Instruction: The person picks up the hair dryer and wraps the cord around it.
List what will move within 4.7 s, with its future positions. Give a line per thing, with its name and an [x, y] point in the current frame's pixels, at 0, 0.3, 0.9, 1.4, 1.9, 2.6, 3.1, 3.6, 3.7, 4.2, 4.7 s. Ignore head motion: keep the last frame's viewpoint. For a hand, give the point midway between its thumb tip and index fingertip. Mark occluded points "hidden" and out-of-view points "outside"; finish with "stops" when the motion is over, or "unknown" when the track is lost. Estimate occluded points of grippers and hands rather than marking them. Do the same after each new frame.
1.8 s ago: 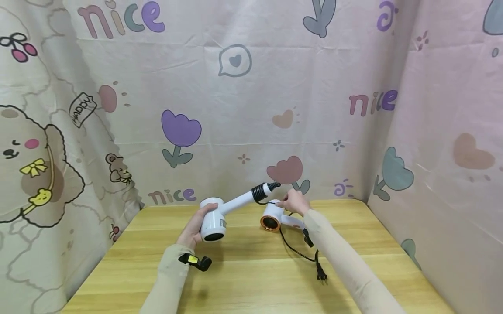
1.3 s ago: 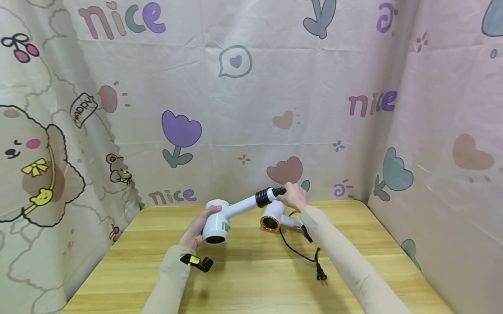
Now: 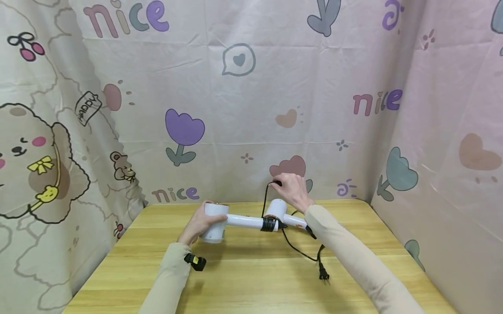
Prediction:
white hair dryer with black cord: [235, 220] [233, 220] [228, 205] [223, 197] [225, 199] [233, 212] [236, 219] [233, 221] [231, 220] [219, 230] [216, 236]
left hand: [215, 213] [212, 212] [203, 200] [198, 194] [203, 196] [214, 205] [216, 209] [213, 211] [211, 210] [200, 220] [198, 227]
right hand: [267, 186] [262, 190] [260, 196] [257, 210] [259, 213] [268, 209] [258, 206] [251, 212] [250, 212] [238, 229] [235, 235]

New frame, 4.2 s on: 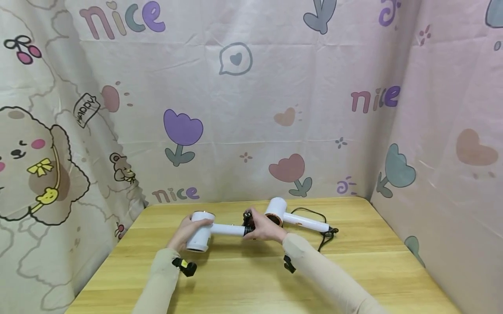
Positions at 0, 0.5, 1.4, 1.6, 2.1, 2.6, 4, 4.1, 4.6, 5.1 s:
left hand: [200, 220] [198, 226] [191, 224] [190, 222] [190, 222] [191, 223] [191, 222] [192, 221] [203, 219] [226, 220]
right hand: [238, 228] [234, 234] [229, 232] [228, 233] [227, 234] [228, 234] [240, 227] [243, 227] [260, 226] [282, 223]

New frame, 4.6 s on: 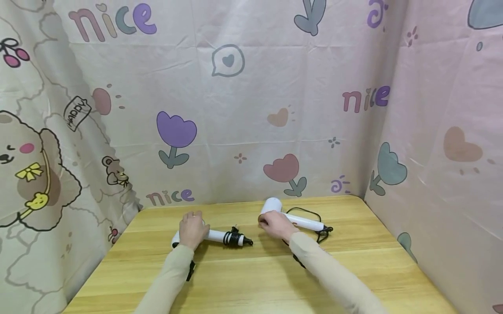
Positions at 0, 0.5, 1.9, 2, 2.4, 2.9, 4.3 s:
white hair dryer with orange ring: [288, 219] [288, 219] [286, 219] [286, 218] [288, 222] [287, 220] [249, 200]
left hand: [198, 221] [222, 221] [270, 221] [271, 222] [274, 223] [265, 218] [226, 201]
right hand: [255, 227] [277, 223] [309, 224] [313, 226] [321, 235] [315, 228] [297, 201]

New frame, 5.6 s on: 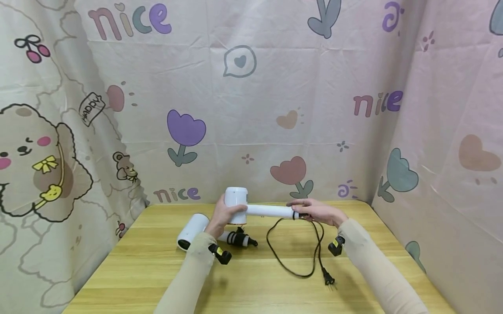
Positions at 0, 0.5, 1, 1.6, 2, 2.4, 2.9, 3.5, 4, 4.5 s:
left hand: [235, 201] [232, 204] [231, 207] [226, 206] [225, 206] [225, 204] [225, 203] [223, 204] [226, 205] [226, 210]
right hand: [286, 208] [281, 213] [282, 217] [279, 217] [278, 203] [284, 199] [281, 200] [279, 204] [279, 202] [282, 213]

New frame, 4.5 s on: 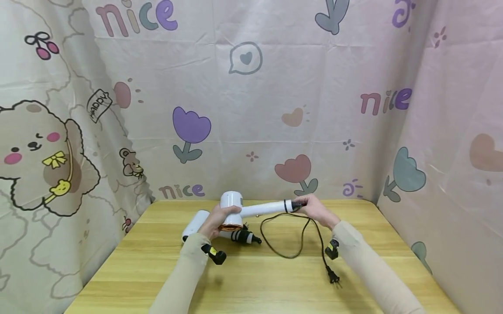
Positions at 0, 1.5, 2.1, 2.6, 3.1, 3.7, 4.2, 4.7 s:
white hair dryer with orange ring: [253, 210] [250, 206] [244, 199] [245, 200] [251, 206] [253, 215] [254, 214] [252, 210]
left hand: [230, 207] [224, 199] [220, 196] [222, 200] [229, 205] [232, 206] [232, 203] [229, 202]
right hand: [287, 211] [280, 202] [284, 210] [292, 216] [293, 206] [288, 195] [284, 194] [281, 195]

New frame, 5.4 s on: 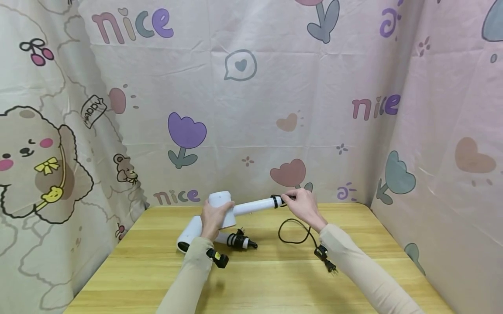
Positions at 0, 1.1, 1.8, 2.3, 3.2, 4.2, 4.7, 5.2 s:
white hair dryer with orange ring: [244, 208] [238, 199] [240, 199] [244, 205] [250, 223] [242, 214] [237, 210] [239, 206]
left hand: [218, 201] [215, 198] [218, 201] [222, 206] [228, 212] [217, 206] [211, 203] [213, 201]
right hand: [278, 198] [281, 208] [293, 208] [295, 205] [289, 192] [279, 198] [276, 211] [281, 217]

